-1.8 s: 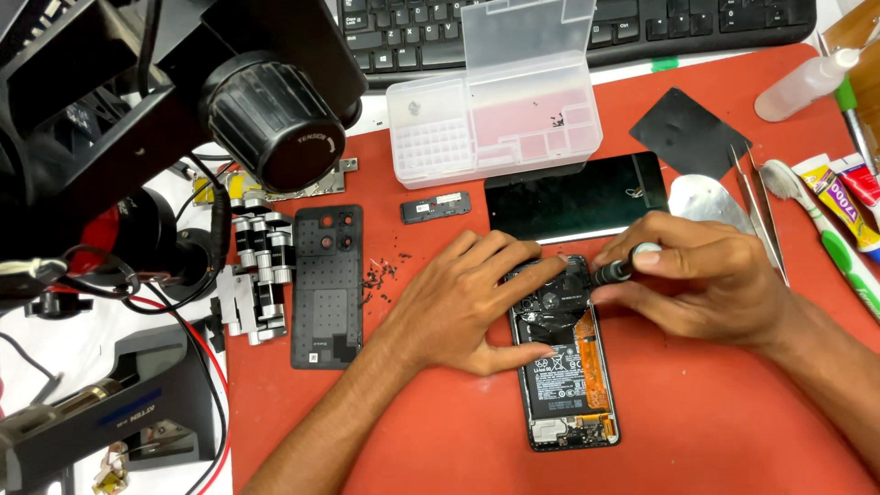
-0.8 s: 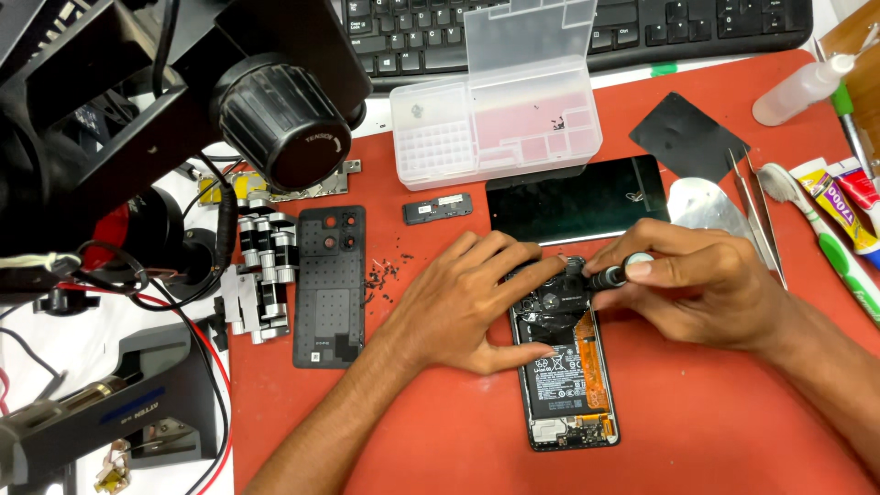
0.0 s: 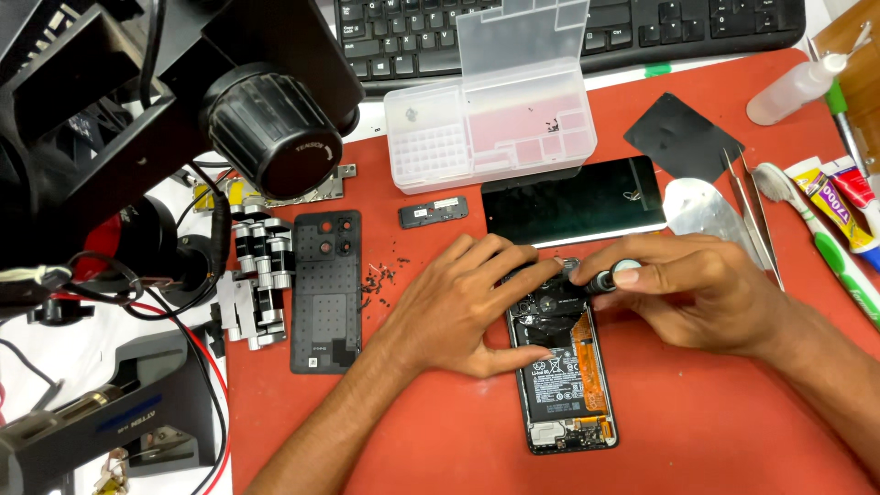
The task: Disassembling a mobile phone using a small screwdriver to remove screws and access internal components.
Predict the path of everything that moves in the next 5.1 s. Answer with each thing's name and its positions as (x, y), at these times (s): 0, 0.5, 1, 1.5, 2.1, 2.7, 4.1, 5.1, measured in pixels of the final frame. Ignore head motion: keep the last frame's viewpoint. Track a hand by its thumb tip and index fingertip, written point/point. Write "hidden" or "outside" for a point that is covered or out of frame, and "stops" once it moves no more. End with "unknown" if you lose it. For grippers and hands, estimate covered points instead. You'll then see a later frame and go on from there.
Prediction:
small black precision screwdriver: (606, 281) (603, 284) (607, 281) (609, 283) (609, 283) (607, 284) (607, 287) (700, 217)
left hand: (554, 351)/(556, 270) (553, 352)/(554, 269) (553, 352)/(555, 269) (542, 357)/(526, 264) stops
right hand: (622, 284)/(616, 279) (618, 291)/(605, 284) (626, 282)/(613, 276) (630, 288)/(626, 287) (618, 288)/(619, 289) (597, 318)/(623, 285) (611, 298)/(622, 293) (674, 238)/(795, 186)

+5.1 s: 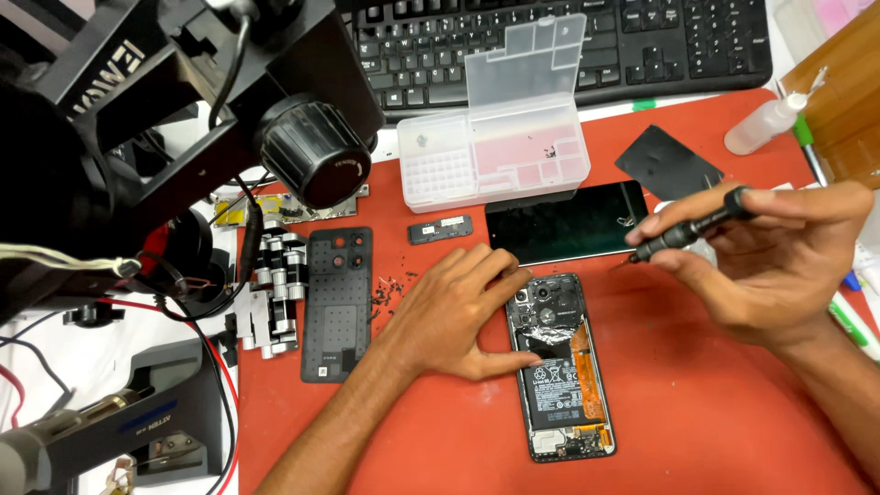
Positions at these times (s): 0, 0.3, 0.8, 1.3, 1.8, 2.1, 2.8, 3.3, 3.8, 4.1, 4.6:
small black precision screwdriver: (682, 234) (647, 102) (581, 93) (599, 111) (567, 213) (563, 215) (565, 234) (608, 262) (609, 265) (607, 271) (604, 298)
left hand: (541, 358)/(527, 284) (542, 363)/(526, 284) (540, 369)/(528, 281) (534, 308)/(512, 271) (519, 280)/(502, 261) (512, 268)/(506, 268) (516, 274)/(505, 271) (524, 306)/(509, 279) (518, 309)/(513, 288) stops
right hand: (661, 253)/(760, 205) (631, 114)/(728, 77) (564, 100)/(626, 61) (578, 122)/(653, 68) (572, 216)/(615, 171) (564, 223)/(607, 174) (553, 252)/(618, 210) (601, 279)/(643, 232) (597, 282)/(627, 224) (596, 289)/(628, 234) (587, 322)/(620, 288)

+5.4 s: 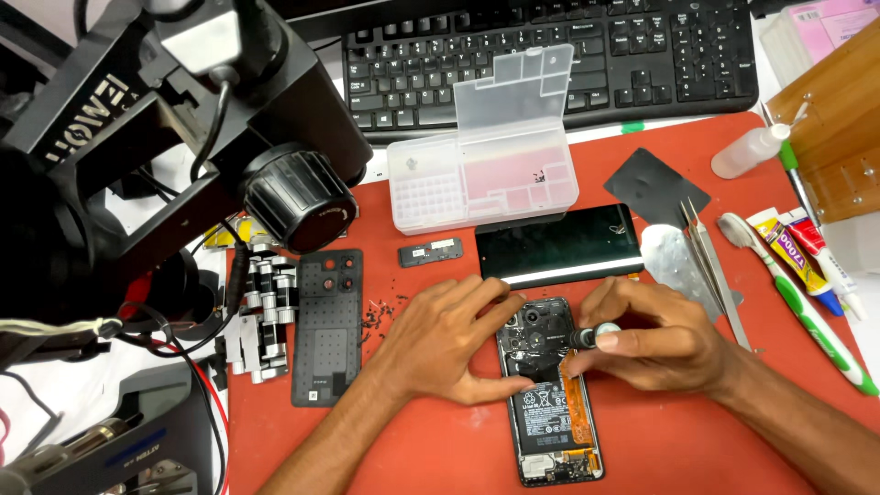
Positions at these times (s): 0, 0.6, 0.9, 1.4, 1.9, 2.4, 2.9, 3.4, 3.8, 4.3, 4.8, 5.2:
right hand: (568, 367)/(607, 343) (572, 362)/(587, 352) (598, 342)/(587, 345) (587, 348)/(576, 340) (593, 349)/(588, 346) (593, 352)/(586, 356) (588, 353)/(591, 350) (581, 351)/(591, 345) (594, 340)/(596, 331) (593, 337)/(612, 329) (598, 332)/(595, 329) (598, 336)/(600, 326)

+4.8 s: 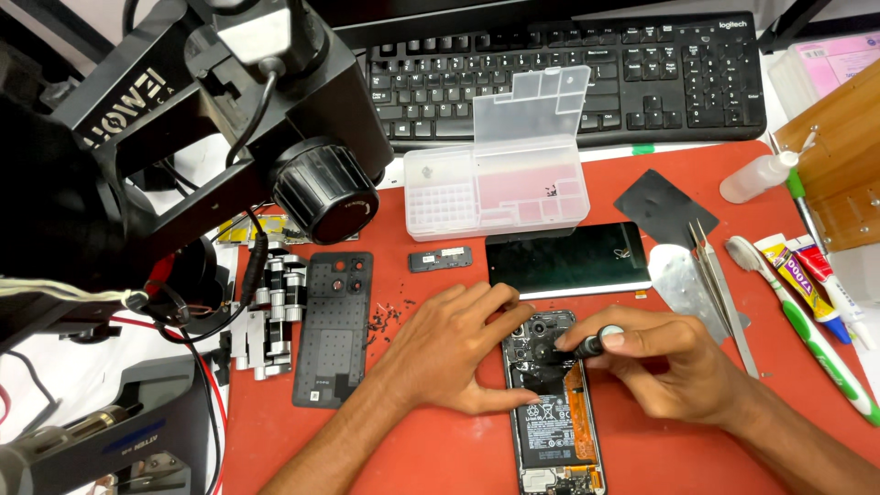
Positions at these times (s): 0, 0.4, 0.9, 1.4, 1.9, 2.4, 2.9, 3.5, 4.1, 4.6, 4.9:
small black precision screwdriver: (588, 346) (591, 345) (587, 351) (590, 349) (590, 350) (588, 351) (593, 348) (592, 350) (646, 329) (615, 146) (608, 151)
right hand: (606, 348)/(606, 342) (607, 351)/(612, 337) (609, 353)/(597, 354) (611, 352)/(608, 345) (608, 353)/(598, 351) (605, 353)/(600, 360) (609, 352)/(609, 349) (596, 360)/(610, 355) (623, 358)/(702, 310) (597, 150)/(665, 120) (585, 156)/(650, 123)

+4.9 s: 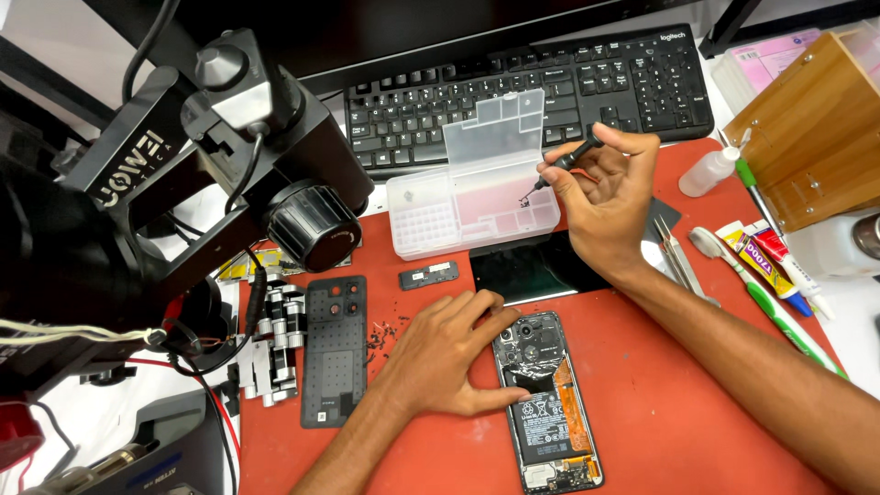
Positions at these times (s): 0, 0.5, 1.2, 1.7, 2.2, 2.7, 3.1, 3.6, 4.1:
small black precision screwdriver: (565, 162) (566, 178) (538, 266) (538, 270) (543, 275) (544, 282) (580, 300) (555, 322) (530, 338)
left hand: (530, 394)/(514, 319) (528, 362)/(502, 311) (499, 318)/(489, 321) (496, 317)/(489, 322) (494, 317)/(487, 324) (514, 338)/(486, 314) (526, 371)/(511, 310) (532, 396)/(517, 312) (528, 399)/(516, 319)
right hand: (547, 168)/(597, 135) (552, 178)/(611, 141) (534, 264)/(574, 223) (533, 267)/(577, 227) (526, 291)/(585, 247) (535, 295)/(591, 260) (579, 310)/(620, 274) (546, 339)/(584, 302) (526, 364)/(542, 313)

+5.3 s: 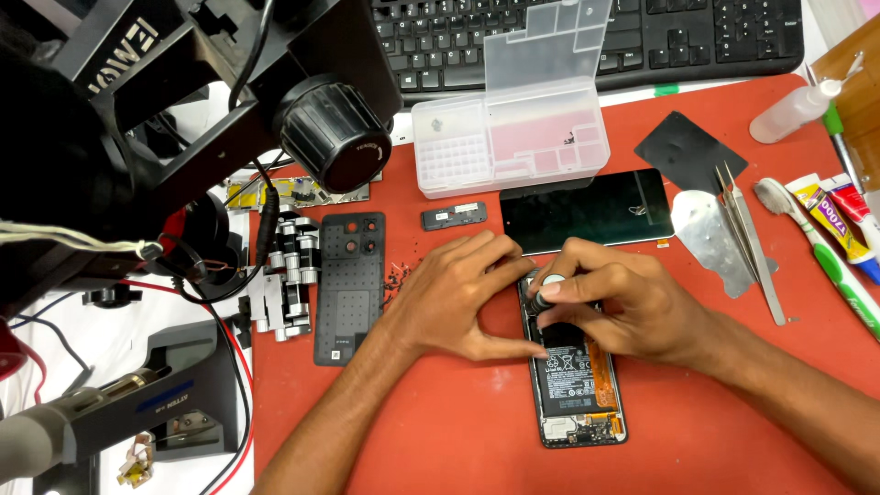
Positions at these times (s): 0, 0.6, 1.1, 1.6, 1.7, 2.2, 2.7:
small black precision screwdriver: (545, 297) (536, 300) (545, 293) (540, 293) (544, 292) (547, 312) (547, 315)
left hand: (546, 359)/(534, 271) (342, 216)/(415, 187) (457, 237)/(498, 269) (491, 261)/(505, 262) (504, 284)/(522, 262) (560, 367)/(549, 269) (560, 368)/(550, 268)
right hand: (551, 312)/(546, 293) (550, 312)/(536, 301) (553, 318)/(551, 290) (562, 295)/(546, 286) (561, 295)/(558, 282) (565, 311)/(560, 315) (552, 325)/(553, 316)

